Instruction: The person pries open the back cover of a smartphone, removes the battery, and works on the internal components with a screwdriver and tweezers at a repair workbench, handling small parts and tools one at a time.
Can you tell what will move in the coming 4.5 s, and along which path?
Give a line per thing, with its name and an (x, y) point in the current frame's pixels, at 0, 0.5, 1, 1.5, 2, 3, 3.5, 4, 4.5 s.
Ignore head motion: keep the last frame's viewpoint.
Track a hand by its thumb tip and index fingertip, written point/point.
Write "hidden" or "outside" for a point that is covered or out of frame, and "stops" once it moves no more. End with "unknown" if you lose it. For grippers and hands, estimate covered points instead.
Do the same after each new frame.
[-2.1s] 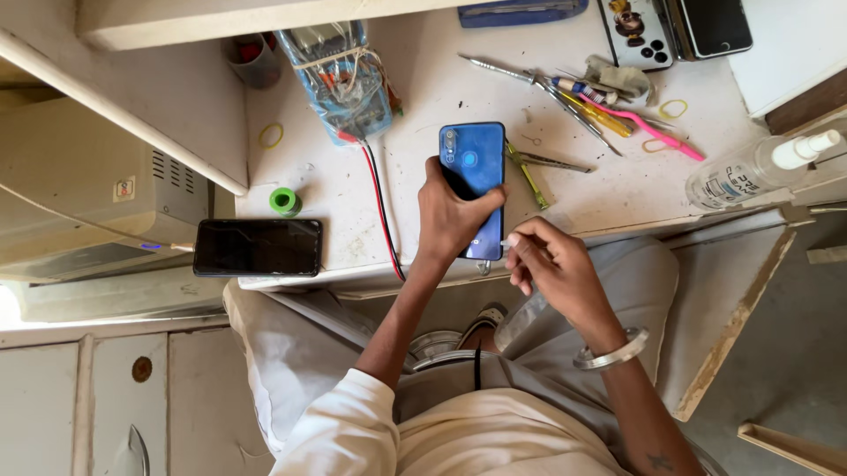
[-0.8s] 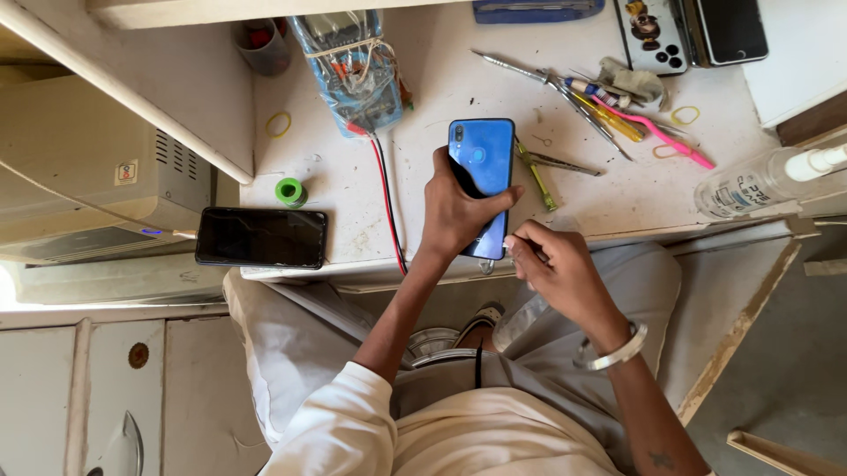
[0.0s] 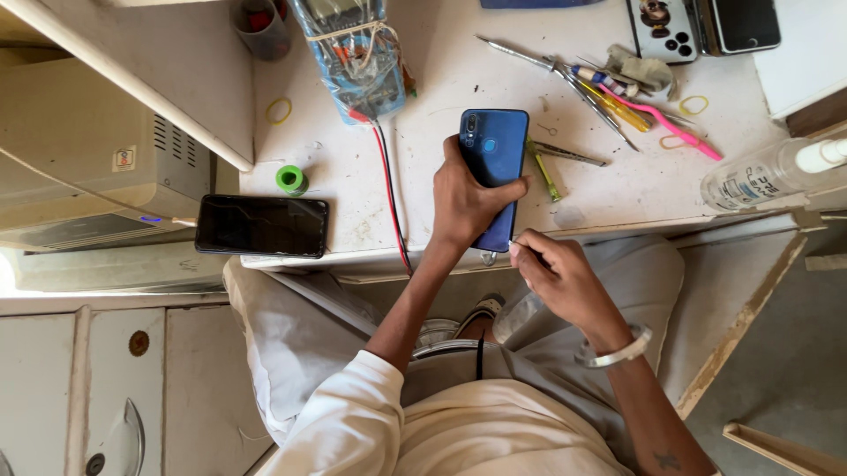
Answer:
blue smartphone: (488, 178) (491, 177) (478, 168) (469, 166) (464, 163) (456, 167) (446, 187) (432, 187) (432, 188)
thin clear plastic pry strip: (525, 288) (532, 286) (525, 288) (519, 287) (518, 285) (519, 280) (510, 297) (505, 298) (501, 299)
left hand: (527, 180)/(471, 156) (524, 175)/(476, 157) (515, 161)/(462, 156) (504, 156)/(452, 151) (504, 156)/(453, 147) (473, 155)/(421, 136) (491, 199)/(494, 174) (472, 210)/(473, 197) (476, 224)/(476, 211)
right hand: (514, 252)/(521, 269) (517, 249)/(522, 264) (508, 242)/(510, 259) (501, 240)/(500, 260) (500, 243)/(506, 260) (507, 215)/(502, 210) (500, 244)/(496, 240) (501, 246)/(490, 240) (499, 245)/(486, 244)

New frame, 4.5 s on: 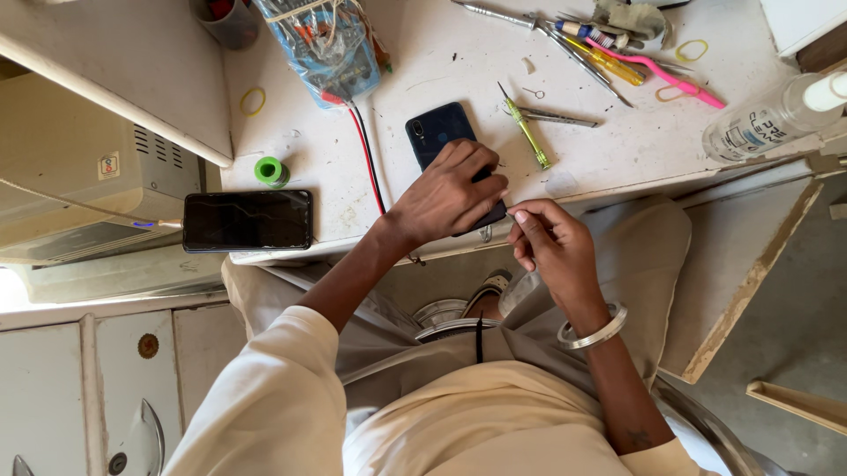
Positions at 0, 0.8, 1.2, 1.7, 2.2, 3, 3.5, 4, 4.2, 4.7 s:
blue smartphone: (455, 169) (437, 169) (436, 160) (441, 159) (440, 158) (446, 162) (460, 165) stops
thin clear plastic pry strip: (525, 264) (522, 269) (501, 273) (518, 263) (518, 246) (510, 263) (529, 258) (538, 256) stops
left hand: (498, 199)/(497, 186) (505, 210)/(498, 197) (507, 180)/(500, 169) (509, 161)/(501, 151) (507, 153)/(494, 146) (511, 155)/(499, 146) (525, 155)/(512, 145) (526, 161)/(512, 153) stops
right hand: (520, 216)/(508, 216) (507, 219)/(501, 228) (479, 235)/(473, 243) (516, 199)/(508, 203) (505, 186)/(502, 196) (504, 210)/(500, 219) (540, 197)/(536, 206) (530, 189)/(525, 199) (525, 203)/(522, 214) (532, 195)/(528, 202)

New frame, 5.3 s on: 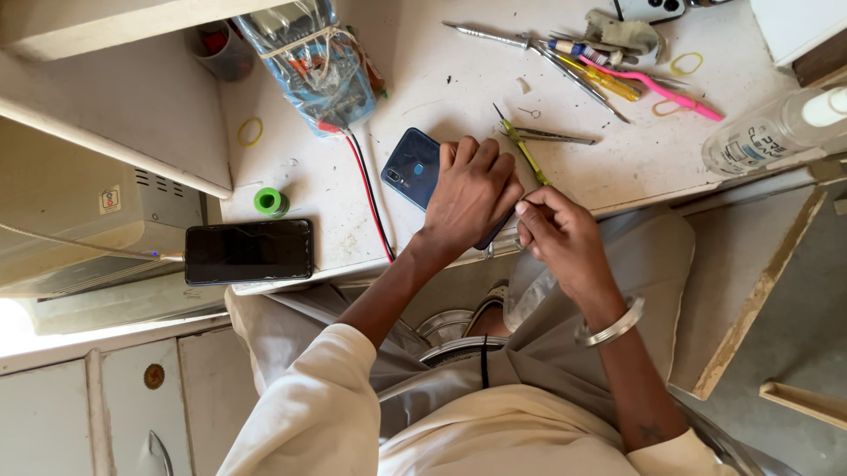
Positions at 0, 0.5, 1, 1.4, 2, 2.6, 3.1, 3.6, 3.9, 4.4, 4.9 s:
blue smartphone: (449, 188) (456, 186) (461, 188) (460, 187) (462, 185) (463, 189) (459, 187) (446, 193) (446, 200) (443, 215) (448, 216)
thin clear plastic pry strip: (531, 268) (536, 274) (535, 270) (528, 280) (524, 278) (523, 277) (513, 282) (505, 273) (519, 267) (514, 272) (514, 273)
left hand: (519, 184)/(503, 172) (529, 202)/(518, 191) (538, 187)/(521, 181) (535, 185)/(522, 176) (533, 177)/(520, 172) (534, 175)/(523, 171) (528, 165)/(517, 163) (513, 152)/(501, 157) (516, 191)/(502, 165) (502, 157)/(481, 160) (501, 157)/(482, 160)
right hand: (522, 207)/(521, 219) (533, 218)/(526, 223) (532, 227)/(527, 236) (516, 241)/(511, 250) (509, 236)/(503, 248) (522, 241)/(513, 250) (506, 244)/(497, 253) (500, 238)/(492, 252) (509, 229)/(500, 241) stops

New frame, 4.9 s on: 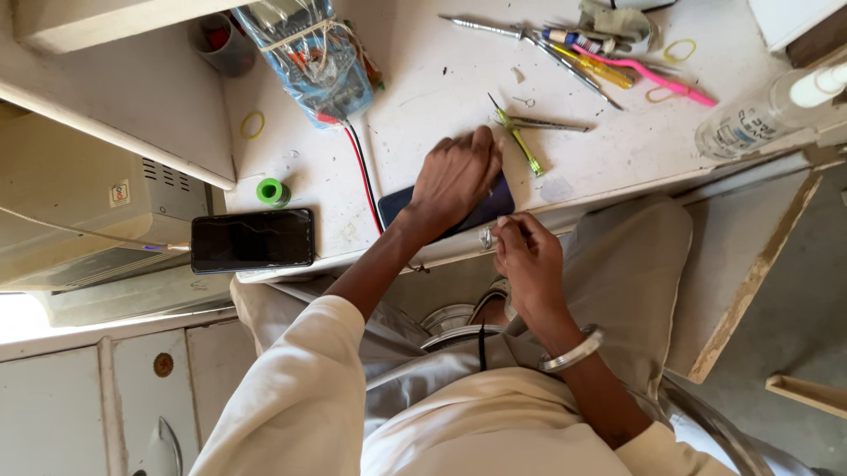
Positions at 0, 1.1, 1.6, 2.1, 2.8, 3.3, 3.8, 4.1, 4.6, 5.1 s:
thin clear plastic pry strip: (511, 263) hidden hidden hidden (471, 258) (458, 260) (476, 258) stops
left hand: (498, 148)/(479, 151) (493, 138)/(476, 146) (492, 137)/(474, 146) (484, 132)/(471, 147) (483, 132)/(470, 148) (480, 129)/(469, 148) (480, 123)/(464, 155) (495, 134)/(469, 162) (487, 134)/(459, 163) (491, 115)/(463, 147)
right hand: (503, 220)/(496, 235) (467, 241)/(461, 253) (475, 232)/(468, 245) (470, 236)/(462, 246) (465, 234)/(457, 247) (455, 248)/(447, 261) (475, 241)/(465, 255) (471, 233)/(463, 247) (471, 231)/(463, 246) (468, 223)/(461, 240)

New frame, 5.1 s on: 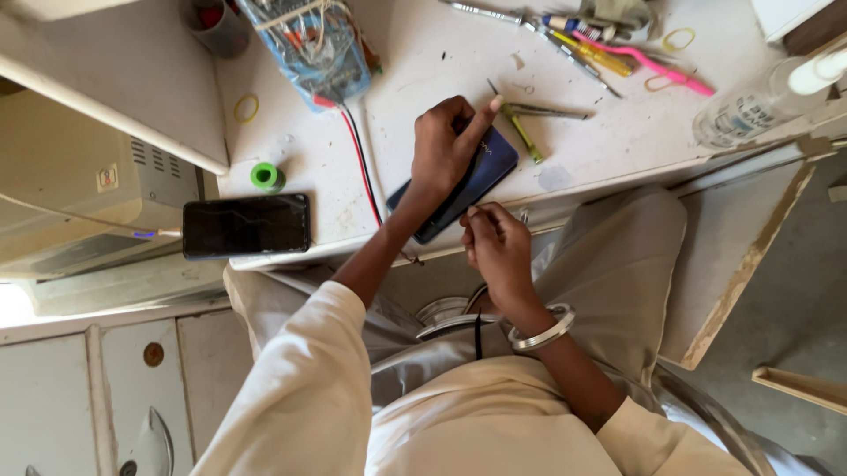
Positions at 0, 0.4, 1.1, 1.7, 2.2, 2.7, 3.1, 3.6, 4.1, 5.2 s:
blue smartphone: (453, 181) (460, 187) (461, 178) (461, 183) (467, 186) (468, 183) (468, 180) (469, 176) (470, 170) (460, 171)
thin clear plastic pry strip: (479, 242) (507, 259) (505, 257) (503, 259) (503, 263) (499, 270) (497, 273) (495, 270) (489, 267) hidden
left hand: (496, 104)/(466, 135) (496, 110)/(468, 126) (455, 85)/(456, 120) (458, 94)/(456, 128) (471, 98)/(467, 126) (466, 93)/(464, 131) (466, 89)/(463, 128) (461, 86)/(461, 126) (448, 83)/(456, 122) (494, 177)/(433, 100)
right hand: (471, 211)/(463, 228) (487, 211)/(484, 226) (492, 207)/(487, 223) (487, 211)/(483, 227) (486, 217)/(482, 232) (480, 236)/(475, 250) (476, 245)/(471, 258) (477, 248)/(473, 263) (481, 251)/(473, 266) (495, 236)/(488, 246)

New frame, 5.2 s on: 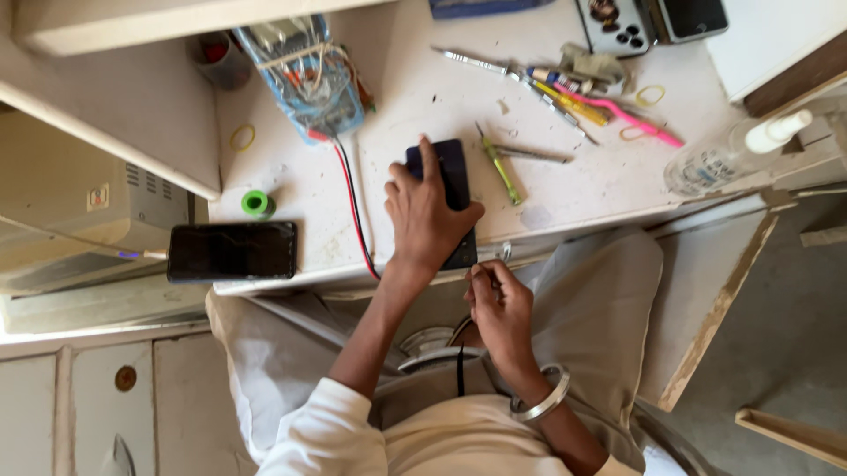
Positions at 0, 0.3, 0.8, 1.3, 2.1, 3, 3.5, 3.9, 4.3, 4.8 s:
left hand: (475, 213)/(418, 137) (474, 219)/(416, 146) (466, 224)/(414, 151) (465, 210)/(410, 159) stops
right hand: (475, 270)/(467, 280) (474, 266)/(465, 275) (466, 266)/(459, 274) (479, 264)/(469, 275) (481, 265)/(473, 275) (490, 255)/(481, 266) stops

